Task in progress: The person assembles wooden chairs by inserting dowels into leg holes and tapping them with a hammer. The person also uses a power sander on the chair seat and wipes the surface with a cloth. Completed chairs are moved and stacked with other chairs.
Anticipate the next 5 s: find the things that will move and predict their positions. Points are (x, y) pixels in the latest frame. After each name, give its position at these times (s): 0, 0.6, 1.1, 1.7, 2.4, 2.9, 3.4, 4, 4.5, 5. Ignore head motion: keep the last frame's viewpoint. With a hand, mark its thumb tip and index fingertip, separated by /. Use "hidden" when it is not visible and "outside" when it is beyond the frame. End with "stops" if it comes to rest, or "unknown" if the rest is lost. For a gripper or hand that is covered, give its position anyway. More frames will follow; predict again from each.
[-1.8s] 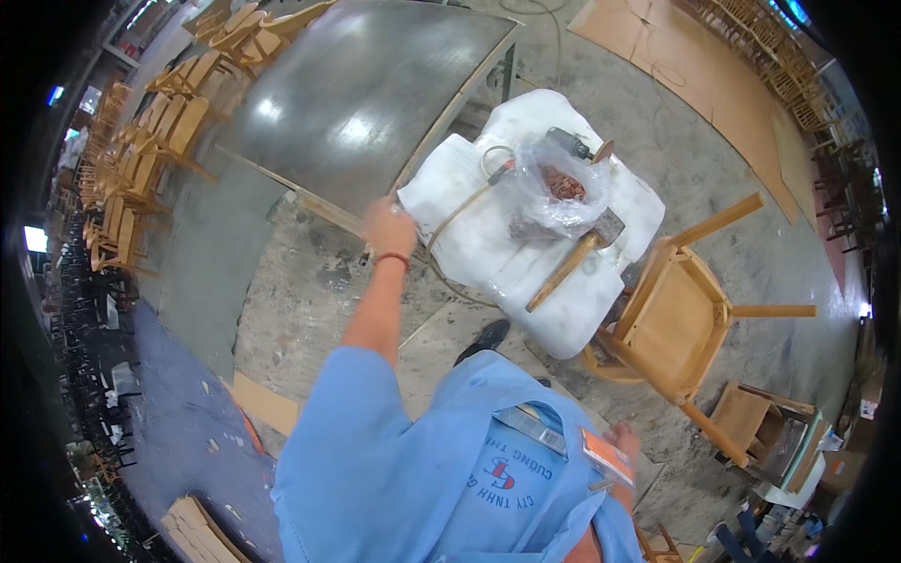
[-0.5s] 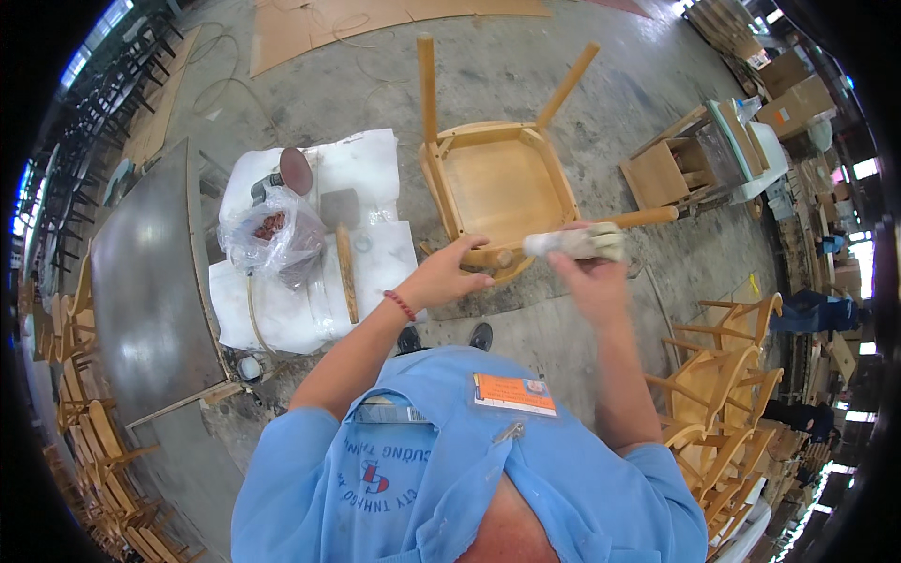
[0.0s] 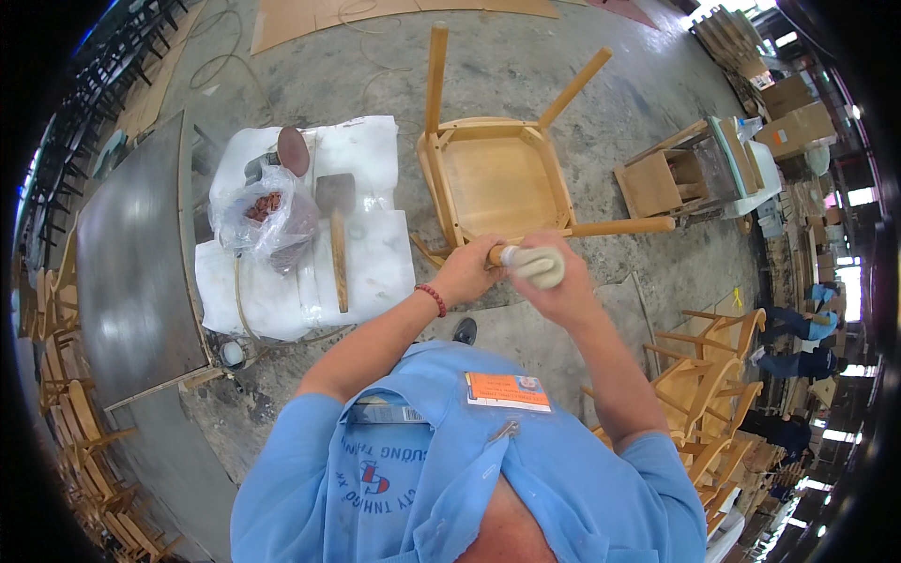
cloth-wrapped applicator bottle: (535, 263) (574, 248) (703, 233) (698, 212) (267, 299) (231, 406) (230, 409) (181, 399) (372, 253) (466, 204)
power disc sander: (268, 162) (268, 162) (268, 162) (268, 162) (268, 162) (279, 173) (276, 174) (257, 152) (656, 86) (549, 26)
left hand: (507, 271)/(504, 245) (505, 274)/(503, 247) (495, 266)/(489, 251) (493, 264)/(489, 249) (279, 316)/(293, 303) (241, 403)/(240, 397) (237, 406)/(236, 401) (186, 391)/(182, 380) (396, 246)/(370, 235) (485, 208)/(471, 195)
right hand: (516, 277)/(525, 249) (538, 271)/(547, 241) (687, 228)/(686, 230) (682, 214)/(685, 211) (297, 288)/(253, 272) (259, 172)/(268, 166) (255, 172)/(270, 154) (221, 166)/(228, 121) (671, 139)/(656, 59) (554, 24)/(547, 15)

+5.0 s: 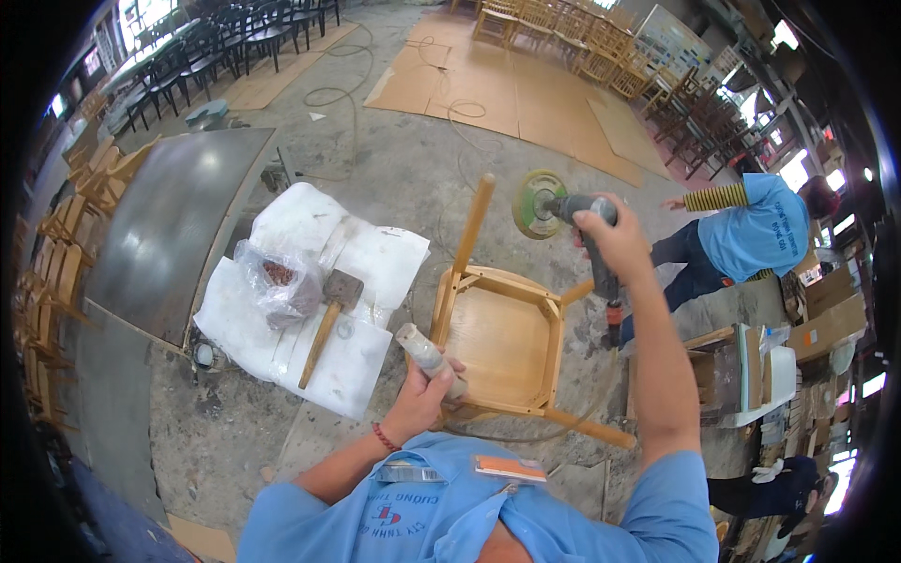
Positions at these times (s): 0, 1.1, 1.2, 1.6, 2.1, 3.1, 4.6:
cloth-wrapped applicator bottle: (429, 359) (402, 394) (401, 395) (402, 393) (404, 389) (384, 398) (374, 382)
power disc sander: (580, 214) (522, 163) (525, 161) (526, 166) (524, 159) (681, 206) (694, 247)
left hand: (443, 370)/(441, 352) (422, 400)/(408, 380) (421, 401)/(406, 381) (422, 400)/(406, 381) (426, 397)/(411, 377) (399, 403)/(387, 382) (383, 382)/(378, 366)
right hand: (579, 215)/(582, 201) (513, 150)/(525, 151) (514, 150)/(527, 151) (515, 150)/(527, 157) (507, 146)/(517, 151) (685, 194)/(685, 200) (689, 227)/(691, 237)

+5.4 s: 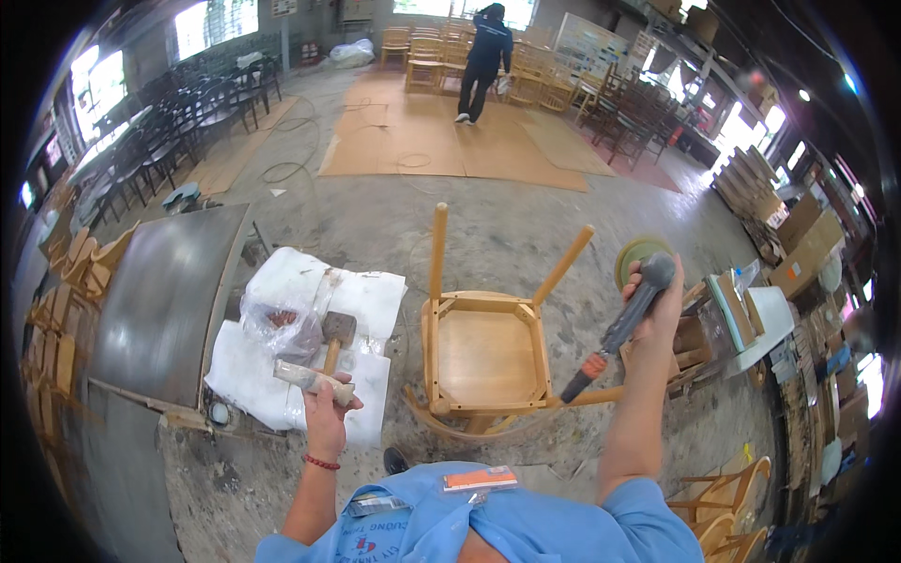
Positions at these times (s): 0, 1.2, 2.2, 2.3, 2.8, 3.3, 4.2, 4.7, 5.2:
cloth-wrapped applicator bottle: (313, 381) (208, 437) (246, 331) (268, 339) (469, 175) (439, 182) (495, 190) (617, 213) (607, 207)
power disc sander: (646, 284) (242, 277) (280, 291) stops
left hand: (325, 382)/(324, 370) (215, 431)/(220, 430) (244, 346)/(257, 334) (263, 332)/(286, 325) (442, 446)/(447, 410) (455, 431)/(449, 418) (442, 432)/(437, 424) stops
right hand: (680, 254)/(647, 258) (244, 251)/(259, 245) (252, 339)/(237, 332) (273, 328)/(258, 319) (451, 187)/(458, 187) (435, 195)/(444, 192) (488, 200)/(495, 201) (601, 215)/(610, 220) (591, 211)/(600, 211)

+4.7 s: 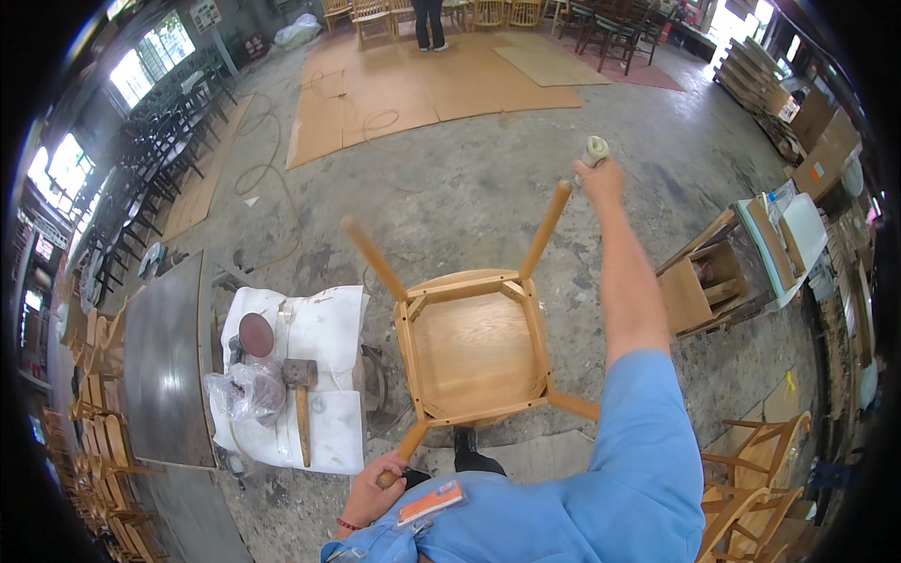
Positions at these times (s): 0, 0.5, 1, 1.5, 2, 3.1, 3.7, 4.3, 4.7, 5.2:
cloth-wrapped applicator bottle: (595, 152) (580, 144) (444, 199) (281, 456) (236, 474) hidden hidden hidden hidden hidden
wooden-handled mallet: (301, 398) (301, 398) (301, 398) (301, 398) (310, 416) (343, 405) (345, 426) (308, 424) (396, 447) (597, 444)
left hand: (405, 483)/(396, 476) (406, 484)/(398, 477) (363, 459)/(379, 453) (290, 472)/(305, 464) (243, 487)/(237, 484) (277, 384)/(274, 374) (264, 370)/(266, 372) (247, 367)/(249, 368) (266, 399)/(277, 402) (585, 497)/(593, 493)
right hand: (572, 160)/(589, 162) (558, 156)/(573, 151) (436, 214)/(431, 195) (295, 472)/(270, 461) (303, 431)/(305, 426) (343, 452)/(348, 451) (349, 483)/(354, 472) (316, 496)/(318, 473) (395, 521)/(397, 495) (589, 510)/(599, 492)

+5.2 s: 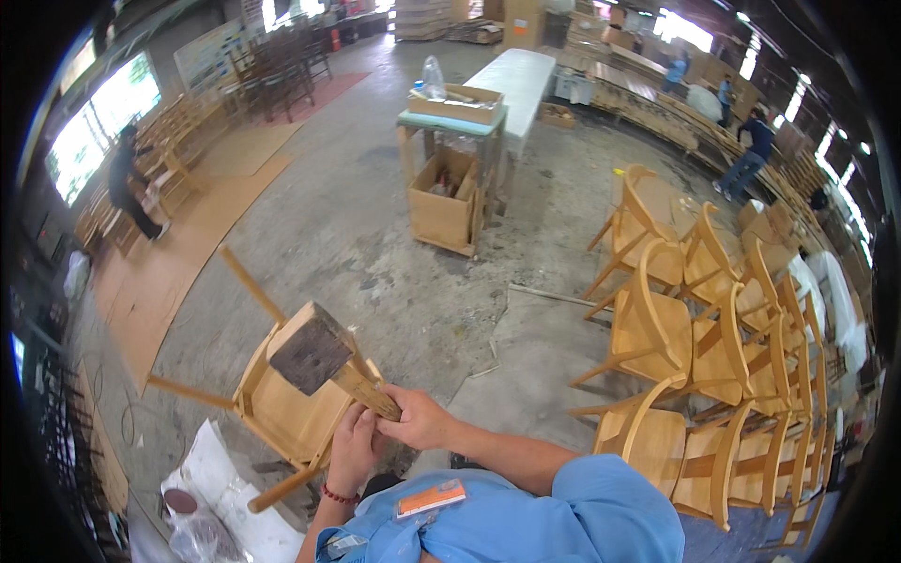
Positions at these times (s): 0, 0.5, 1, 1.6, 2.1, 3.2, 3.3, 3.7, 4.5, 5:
wooden-handled mallet: (342, 373) (415, 321) (417, 300) (424, 341) (387, 335) (434, 322) (435, 293) (338, 284) (253, 301) (248, 212)
left hand: (370, 416)/(379, 408) (405, 385)/(407, 376) (333, 331)/(336, 326) (347, 332)/(355, 329) (352, 333)/(359, 330) (369, 339)/(352, 331) (356, 353)/(347, 350) (338, 354)/(345, 340) (294, 310)/(299, 310) (224, 246)/(231, 244)
right hand: (374, 422)/(371, 403) (410, 375)/(417, 373) (431, 348)/(428, 345) (445, 393)/(443, 378) (438, 375)/(435, 341) (487, 348)/(481, 322) (487, 330)/(480, 305) (378, 346)/(381, 332) (300, 310)/(294, 292) (271, 252)/(283, 244)

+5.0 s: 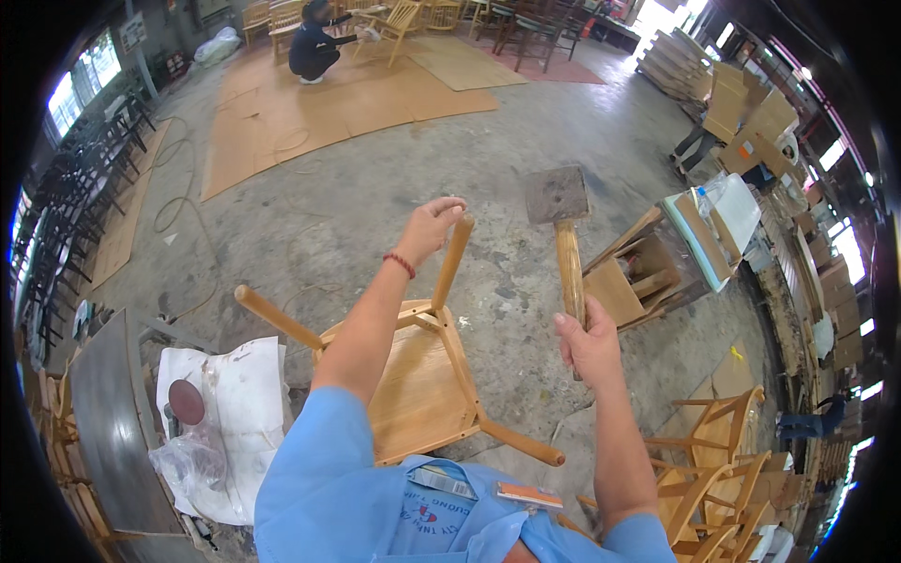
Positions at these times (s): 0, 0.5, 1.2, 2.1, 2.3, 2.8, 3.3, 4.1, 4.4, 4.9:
wooden-handled mallet: (567, 246) (538, 252) (512, 222) (581, 189) (549, 170) (604, 342) (592, 439) (279, 334) (282, 330) (272, 308)
left hand: (460, 209)/(466, 209) (461, 207)/(474, 213) (465, 209)/(475, 211) (462, 241)/(461, 232) (414, 249)/(420, 260) (508, 354)/(511, 362) (568, 515)/(569, 487) (244, 321)/(252, 311) (256, 273)/(272, 272) (257, 276)/(269, 276)
right hand: (556, 317)/(561, 305) (539, 316)/(539, 302) (532, 268)/(541, 247) (603, 251)/(605, 224) (552, 245)/(557, 214) (590, 405)/(593, 400) (569, 491)/(564, 479) (289, 388)/(302, 391) (292, 381)/(302, 391) (289, 366)/(302, 354)

